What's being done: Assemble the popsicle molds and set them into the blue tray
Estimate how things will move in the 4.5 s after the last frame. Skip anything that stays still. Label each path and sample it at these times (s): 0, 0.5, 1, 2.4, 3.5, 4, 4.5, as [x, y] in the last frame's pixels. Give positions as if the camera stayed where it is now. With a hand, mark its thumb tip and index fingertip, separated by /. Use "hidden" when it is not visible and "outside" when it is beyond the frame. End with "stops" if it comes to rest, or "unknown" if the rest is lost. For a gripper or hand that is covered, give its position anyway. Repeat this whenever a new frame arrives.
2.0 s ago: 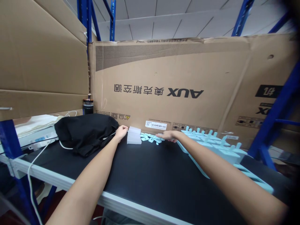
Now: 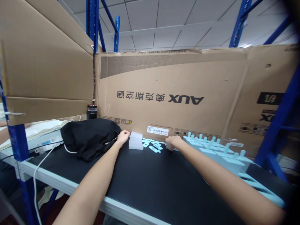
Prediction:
right hand: [173, 150]/[168, 145] [165, 148]/[164, 144] unknown

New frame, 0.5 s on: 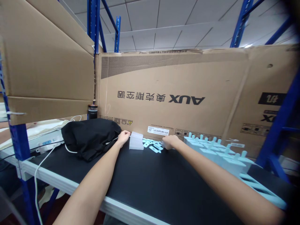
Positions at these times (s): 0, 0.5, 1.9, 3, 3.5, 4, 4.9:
translucent popsicle mold cup: [166, 144] hidden [173, 146] stops
translucent popsicle mold cup: [233, 166] [233, 166] [233, 166] [233, 166] [233, 167] [232, 167] [240, 145]
light blue popsicle stick lid: [236, 159] [236, 159] [236, 159] [236, 159] [234, 159] [233, 160] [240, 137]

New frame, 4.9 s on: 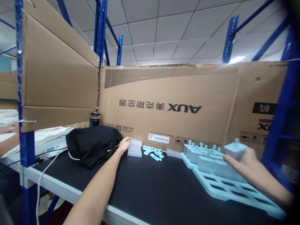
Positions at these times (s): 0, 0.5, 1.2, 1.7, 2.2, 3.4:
translucent popsicle mold cup: [236, 153] [164, 146] [156, 142] [135, 143] stops
light blue popsicle stick lid: [236, 145] [160, 145] [162, 157] hidden hidden hidden
right hand: [221, 152]/[231, 150] [158, 147]/[163, 141] [153, 146]/[158, 138] [136, 148]/[137, 141] [134, 148]/[135, 143] [215, 161]/[216, 161]

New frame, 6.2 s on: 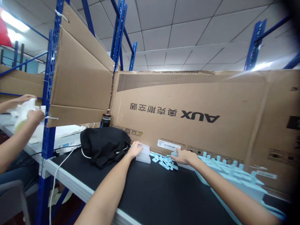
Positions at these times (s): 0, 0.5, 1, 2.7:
translucent popsicle mold cup: [180, 156] [172, 149] [168, 151] [143, 148]
light blue popsicle stick lid: [174, 154] [170, 161] hidden hidden
right hand: [171, 155]/[177, 151] [169, 155]/[172, 148] [164, 156]/[167, 148] [145, 159]/[144, 154]

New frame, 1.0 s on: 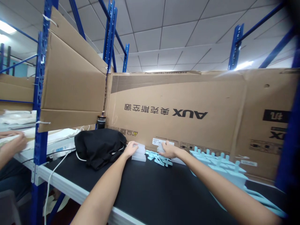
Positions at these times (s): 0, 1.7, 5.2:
translucent popsicle mold cup: [162, 149] [138, 149] [138, 146]
left hand: [137, 147]/[137, 145] [135, 143]/[137, 145] [129, 139]/[130, 141]
right hand: [158, 154]/[161, 147] [140, 158]/[139, 154] unknown

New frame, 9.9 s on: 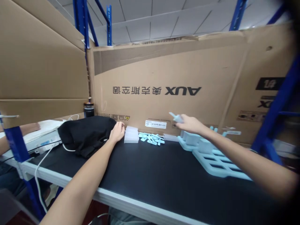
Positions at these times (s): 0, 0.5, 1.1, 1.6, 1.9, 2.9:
translucent popsicle mold cup: [183, 121] [160, 128] [155, 134] [154, 129] [166, 143] [165, 143]
light blue popsicle stick lid: [176, 117] [156, 129] [152, 137] hidden hidden hidden
left hand: [124, 128]/[125, 126] [127, 128]/[128, 129] [125, 125]/[126, 127] [125, 126]/[125, 128] [122, 120]/[123, 113] [138, 113]/[136, 117]
right hand: [177, 125]/[179, 122] [153, 135]/[158, 130] [158, 139]/[155, 135] [155, 135]/[153, 131] [163, 149]/[164, 141] [141, 115]/[148, 115]

